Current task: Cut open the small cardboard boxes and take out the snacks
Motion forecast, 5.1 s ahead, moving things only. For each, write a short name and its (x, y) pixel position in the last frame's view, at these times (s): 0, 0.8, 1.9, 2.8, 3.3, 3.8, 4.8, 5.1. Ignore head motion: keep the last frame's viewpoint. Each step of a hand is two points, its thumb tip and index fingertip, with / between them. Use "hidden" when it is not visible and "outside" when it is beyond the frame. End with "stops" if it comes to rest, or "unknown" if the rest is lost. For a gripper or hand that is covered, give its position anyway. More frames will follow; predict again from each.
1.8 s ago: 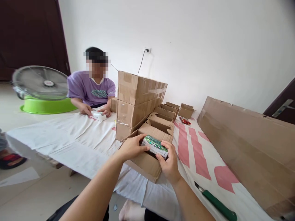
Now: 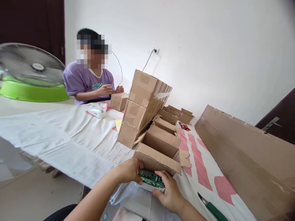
green and white drink carton: (151, 180) (151, 174) (142, 160) (143, 161) (145, 167) (149, 165) (155, 155) (156, 153)
left hand: (139, 185)/(143, 172) (140, 184)/(145, 164) (139, 175)/(143, 165) (139, 174)/(146, 159) (140, 172)/(145, 160) (141, 174)/(146, 160) (146, 154)/(143, 142) (146, 148)/(143, 150)
right hand: (155, 192)/(154, 173) (151, 197)/(155, 176) (165, 131)/(167, 124) (164, 126)/(167, 119) (167, 126)/(168, 119) (160, 185)/(151, 175) (161, 171)/(165, 164) (162, 171)/(167, 160)

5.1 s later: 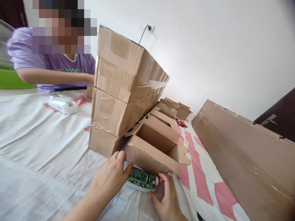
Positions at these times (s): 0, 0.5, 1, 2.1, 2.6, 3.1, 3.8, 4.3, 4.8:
small taped cardboard box: (90, 91) (90, 91) (90, 91) (90, 91) (61, 141) (87, 183) outside outside outside
green utility knife: outside outside outside outside hidden hidden outside (215, 213) (152, 215)
left hand: (130, 161)/(126, 163) (133, 162)/(133, 155) (133, 160)/(133, 154) (137, 172)/(133, 151) (34, 192)/(46, 180) unknown
right hand: (152, 192)/(160, 174) (154, 191)/(162, 173) (150, 193)/(161, 171) (155, 184)/(164, 172) (54, 215)/(102, 152) outside/(102, 183) outside/(204, 209) (215, 214)/(208, 204) (162, 218)/(142, 207)

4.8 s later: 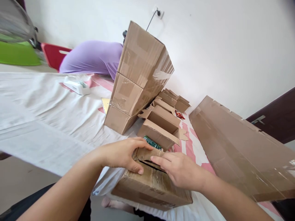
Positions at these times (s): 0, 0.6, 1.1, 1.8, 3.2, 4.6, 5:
green utility knife: (159, 163) (194, 177) (191, 184) (202, 207) stops
left hand: (143, 174)/(154, 151) (144, 172)/(154, 150) (145, 166)/(154, 144) (145, 164)/(157, 141) (144, 156)/(156, 155) (143, 156)/(155, 155) (145, 154)/(156, 156)
right hand: (165, 166)/(152, 160) (206, 176)/(189, 178) (192, 184)/(185, 178) (182, 180)/(178, 166) (186, 173)/(186, 175) (186, 171)/(184, 170) (191, 179)/(192, 180)

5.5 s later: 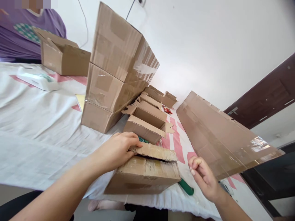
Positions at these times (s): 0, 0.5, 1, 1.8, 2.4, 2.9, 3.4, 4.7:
small taped cardboard box: (145, 169) (146, 170) (148, 165) (152, 165) (154, 165) (153, 167) (148, 156) (150, 161)
purple soft packet: hidden hidden hidden (148, 167) (150, 166) (147, 164) (171, 134) (140, 117)
left hand: (133, 149)/(142, 148) (138, 143)/(141, 139) (146, 159)/(138, 157) (140, 184)/(136, 174) (141, 185)/(133, 180) (135, 186)/(136, 180) (129, 161)/(129, 161) unknown
right hand: (194, 169)/(194, 170) (197, 200)/(197, 199) (199, 188)/(199, 190) (163, 172)/(165, 179) (159, 178)/(153, 157) (155, 165)/(157, 168) (182, 132)/(181, 136) (145, 112)/(148, 110)

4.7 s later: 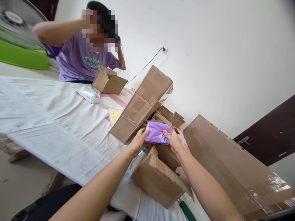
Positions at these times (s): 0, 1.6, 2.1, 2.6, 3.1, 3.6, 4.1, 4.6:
small taped cardboard box: (161, 177) (161, 177) (158, 167) (157, 164) (157, 164) (154, 166) (155, 165) (154, 158)
purple soft packet: (159, 133) hidden (159, 206) (151, 203) (143, 190) (143, 190) (143, 188) (157, 192)

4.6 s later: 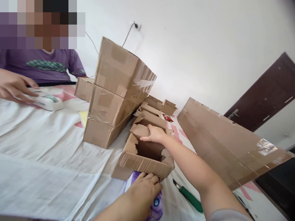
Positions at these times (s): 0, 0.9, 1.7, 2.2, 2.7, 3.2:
small taped cardboard box: (145, 155) (143, 137) (143, 133) stops
purple soft packet: (147, 195) (146, 165) (139, 162) (138, 163) (141, 161) (135, 157)
left hand: (151, 213)/(161, 195) (145, 167)/(149, 156) (128, 143)/(119, 134) (128, 151)/(117, 148) (131, 172)/(136, 148) (127, 162)/(127, 142)
right hand: (139, 140)/(146, 130) (140, 128)/(145, 116) (153, 163)/(157, 156) (149, 163)/(154, 151) (143, 166)/(152, 152) (142, 172)/(150, 152)

